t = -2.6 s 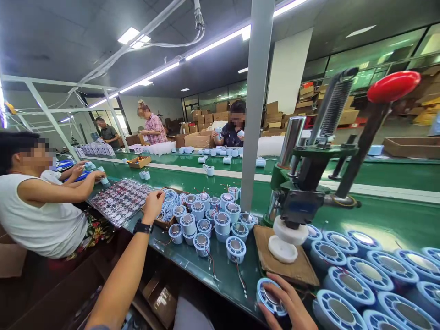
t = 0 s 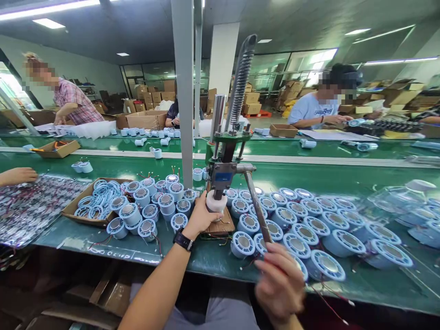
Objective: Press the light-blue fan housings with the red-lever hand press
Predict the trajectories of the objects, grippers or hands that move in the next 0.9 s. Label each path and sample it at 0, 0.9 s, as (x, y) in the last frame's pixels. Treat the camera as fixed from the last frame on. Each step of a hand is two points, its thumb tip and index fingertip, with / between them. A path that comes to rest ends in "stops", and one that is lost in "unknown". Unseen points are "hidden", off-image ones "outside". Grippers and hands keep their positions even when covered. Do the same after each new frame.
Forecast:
red-knobbed press lever: (260, 215) (258, 116)
light-blue fan housing: (216, 210) (194, 242)
left hand: (223, 215)/(214, 191) (185, 249)/(187, 228)
right hand: (277, 253)/(264, 257) (195, 243)/(190, 226)

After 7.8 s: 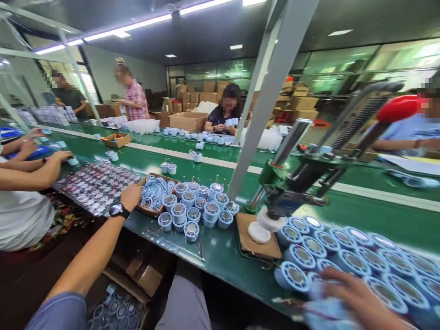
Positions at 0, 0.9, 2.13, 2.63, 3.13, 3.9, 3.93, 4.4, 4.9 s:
red-knobbed press lever: (368, 138) (368, 138) (368, 138) (368, 138) (368, 138) (418, 268) (381, 274) (374, 152) (371, 145)
light-blue fan housing: (323, 289) (257, 285) (247, 275) (240, 274) (250, 244) (262, 228) (262, 229) (263, 227) (244, 266)
light-blue slotted ring cover: hidden (225, 264) (248, 270) (240, 270) (250, 241) (259, 230) (259, 230) (263, 224) (245, 263)
left hand: (144, 187)/(142, 193) (214, 268)/(225, 270) (243, 283)/(246, 251) (239, 279)/(241, 252) (257, 256)/(254, 234) (273, 239)/(269, 214) (273, 239)/(268, 213) (279, 246)/(266, 211) (232, 279)/(238, 248)
right hand: (292, 329)/(276, 282) (268, 307)/(247, 274) (243, 283)/(247, 258) (241, 280)/(246, 259) (434, 89)/(434, 73) outside outside outside/(413, 89) (241, 275)/(239, 256)

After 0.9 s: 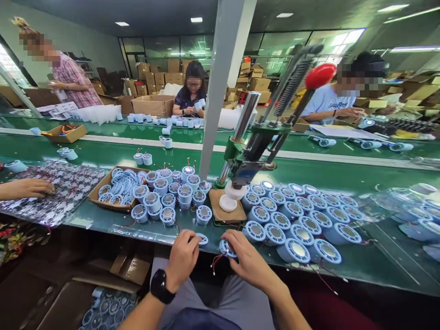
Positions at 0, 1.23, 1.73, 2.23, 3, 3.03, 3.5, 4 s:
red-knobbed press lever: (299, 110) (299, 110) (299, 110) (299, 110) (323, 203) (303, 213) (299, 120) (297, 114)
light-blue fan housing: (228, 247) (219, 243) (214, 244) (219, 216) (229, 201) (229, 201) (229, 200) (216, 236)
light-blue slotted ring cover: (201, 239) (219, 239) (214, 240) (220, 214) (226, 203) (226, 202) (230, 197) (217, 234)
left hand: (191, 246)/(201, 245) (217, 250)/(217, 223) (213, 248)/(213, 225) (225, 225)/(222, 207) (237, 207)/(233, 187) (237, 207)/(232, 187) (242, 212)/(230, 185) (208, 250)/(210, 222)
right hand: (237, 262)/(219, 242) (218, 250)/(219, 228) (216, 248)/(218, 230) (333, 61)/(333, 47) (359, 238)/(336, 222) (350, 271)/(331, 253) (345, 63)/(321, 61) (214, 245)/(212, 229)

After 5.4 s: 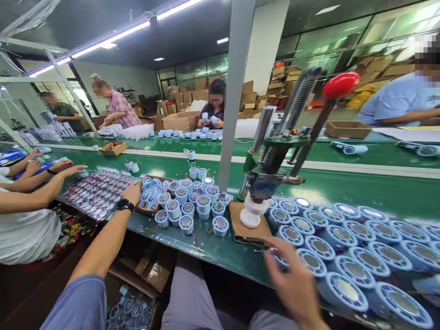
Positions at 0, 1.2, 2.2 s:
light-blue fan housing: (220, 226) (259, 264) (234, 246)
light-blue slotted ring cover: hidden (225, 240) (233, 243)
left hand: (144, 187)/(141, 186) (224, 246)/(229, 226) (232, 251)/(229, 223)

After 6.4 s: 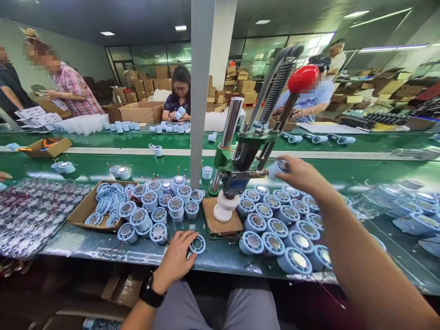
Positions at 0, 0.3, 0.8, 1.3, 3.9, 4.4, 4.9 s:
light-blue fan housing: (278, 169) (235, 266) (210, 250) (209, 250) (337, 233) hidden hidden
light-blue slotted ring cover: (197, 244) (197, 242) (210, 248) (210, 247) hidden hidden hidden
light-blue slotted ring cover: hidden hidden hidden hidden hidden (93, 206) (199, 249)
left hand: (191, 252)/(199, 233) (194, 251)/(202, 231) (208, 258)/(210, 232) (210, 257)/(207, 234) unknown
right hand: (278, 179)/(277, 170) (256, 281)/(229, 272) (215, 260)/(213, 237) (212, 258)/(210, 237) (346, 225)/(350, 217) unknown

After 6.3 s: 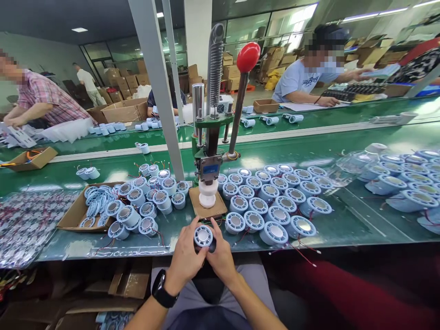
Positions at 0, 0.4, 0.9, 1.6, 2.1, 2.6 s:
red-knobbed press lever: (240, 99) (240, 99) (240, 99) (240, 99) (240, 99) (235, 109)
light-blue fan housing: (203, 238) (203, 238) (194, 236) (192, 235) (190, 236) (198, 197)
light-blue slotted ring cover: (203, 236) (202, 235) (193, 233) (191, 234) (190, 234) (197, 194)
left hand: (201, 246)/(198, 216) (203, 245)/(200, 221) (196, 243)/(191, 222) (194, 240)/(187, 224) (195, 243)/(190, 224) (205, 202)/(200, 187)
right hand: (203, 244)/(210, 218) (208, 247)/(200, 221) (200, 244)/(195, 217) (202, 242)/(196, 217) (202, 241)/(191, 219) (231, 47)/(219, 56)

